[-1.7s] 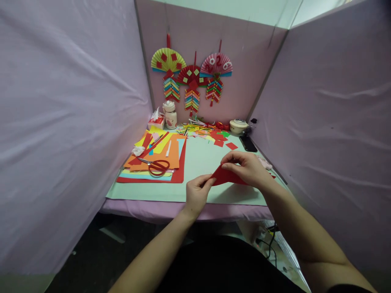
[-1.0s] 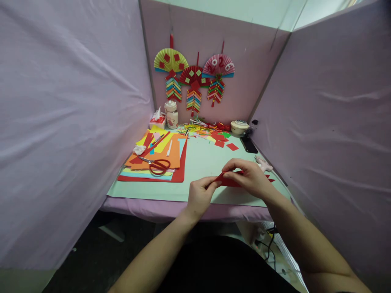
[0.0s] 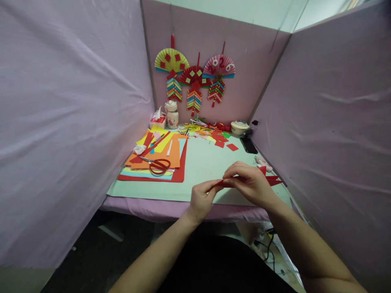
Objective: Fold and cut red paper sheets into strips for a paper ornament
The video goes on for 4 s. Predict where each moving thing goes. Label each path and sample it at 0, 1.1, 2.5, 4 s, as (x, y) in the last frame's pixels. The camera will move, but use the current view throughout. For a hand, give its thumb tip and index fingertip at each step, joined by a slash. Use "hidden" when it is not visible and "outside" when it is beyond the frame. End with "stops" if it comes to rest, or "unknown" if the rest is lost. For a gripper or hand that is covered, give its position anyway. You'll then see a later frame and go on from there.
folded red paper sheet: (238, 181) (235, 185) (233, 181) (227, 171)
left hand: (222, 185)/(225, 182) (220, 187)/(225, 185) (208, 185)/(212, 183) (205, 183)/(210, 177)
right hand: (225, 180)/(225, 183) (226, 178)/(226, 180) (224, 175)/(225, 181) (223, 175)/(221, 176)

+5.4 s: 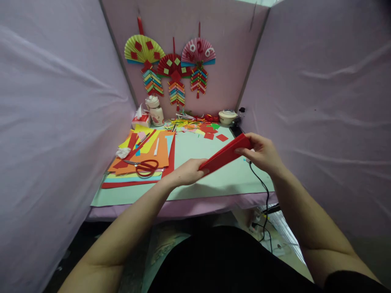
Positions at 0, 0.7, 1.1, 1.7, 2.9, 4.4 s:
folded red paper sheet: (225, 155) (209, 197) (210, 198) (213, 205) stops
left hand: (207, 171)/(214, 171) (208, 204)/(212, 200) (210, 211)/(214, 202) (212, 183)/(215, 182) (209, 178)/(210, 173) (213, 184)/(216, 181)
right hand: (235, 149)/(235, 142) (217, 166)/(215, 163) (214, 166)/(214, 166) (223, 174)/(223, 175) (224, 178)/(222, 180) (231, 169)/(231, 172)

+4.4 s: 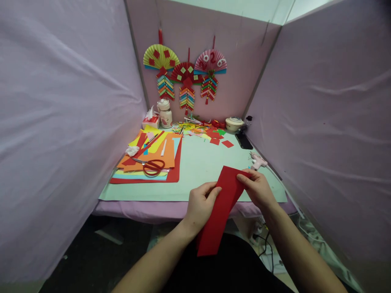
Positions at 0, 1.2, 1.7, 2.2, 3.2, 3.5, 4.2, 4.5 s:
left hand: (219, 187)/(223, 185) (227, 204)/(230, 207) (228, 198)/(234, 196) (229, 198)/(230, 188) (228, 195)/(233, 197) (228, 198)/(232, 199) (224, 203)/(226, 199) (216, 208)/(218, 209)
right hand: (238, 174)/(237, 177) (235, 179)/(235, 181) (236, 183)/(236, 185) (233, 185)/(233, 188) (231, 191)/(231, 193) (234, 189)/(233, 193) (240, 179)/(240, 183) (245, 176)/(245, 179)

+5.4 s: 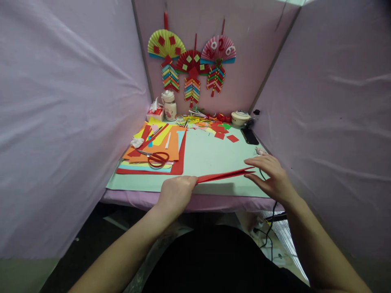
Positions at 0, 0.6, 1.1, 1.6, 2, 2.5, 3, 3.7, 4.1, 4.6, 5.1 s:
folded red paper sheet: (219, 176) (214, 168) (217, 170) (218, 174) (221, 173) (223, 173) (226, 174) (228, 175) (226, 177) (224, 176) (223, 174)
left hand: (192, 183)/(194, 184) (195, 171)/(195, 173) (223, 172)/(222, 170) (215, 174)/(214, 174) (212, 175)/(211, 174) (210, 175)/(209, 177) (214, 178)/(213, 179) (216, 178)/(215, 179) (212, 179)/(211, 179) (204, 177)/(205, 177) (204, 179)/(207, 178)
right hand: (245, 174)/(244, 164) (231, 166)/(227, 169) (231, 170)/(231, 173) (235, 171)/(232, 175) (238, 171)/(234, 175) (236, 173)/(233, 174) (222, 176)/(219, 177) (222, 176)/(221, 179) (216, 178)/(217, 177) (215, 177)/(215, 177) (214, 179)/(214, 179)

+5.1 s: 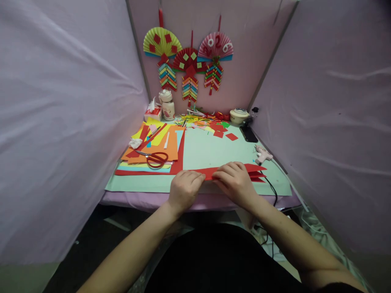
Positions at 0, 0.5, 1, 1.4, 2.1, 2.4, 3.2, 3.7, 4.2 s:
folded red paper sheet: (222, 173) (224, 175) (223, 177) (221, 177) (218, 179) (219, 179) (209, 179) (207, 178) (204, 180)
right hand: (214, 179)/(214, 178) (214, 179)/(213, 183) (214, 178)/(210, 181) (216, 178)/(214, 181) (211, 176)/(213, 181) (215, 176)/(217, 182) (216, 175)/(218, 177) (221, 174)/(221, 177) (222, 175)/(222, 176)

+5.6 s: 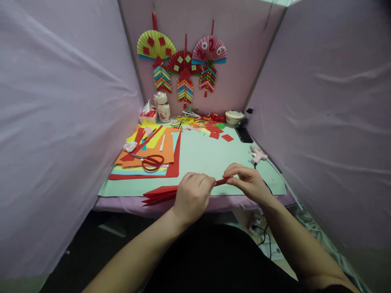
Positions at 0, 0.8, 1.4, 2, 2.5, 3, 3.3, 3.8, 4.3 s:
folded red paper sheet: (197, 187) (192, 205) (198, 201) (219, 174) (206, 170) (208, 170) (210, 168) (210, 174) (210, 174)
left hand: (214, 182)/(215, 184) (215, 185)/(216, 189) (217, 186)/(215, 190) (192, 178)/(190, 181) (194, 180)/(193, 176) (208, 185)/(206, 170) (217, 190)/(208, 173) (212, 194)/(200, 176) (194, 202)/(192, 195)
right hand: (227, 180)/(225, 178) (221, 183)/(224, 184) (229, 172)/(232, 183) (255, 154)/(254, 157) (237, 173)/(235, 173) (209, 195)/(208, 173) (212, 196)/(212, 173) unknown

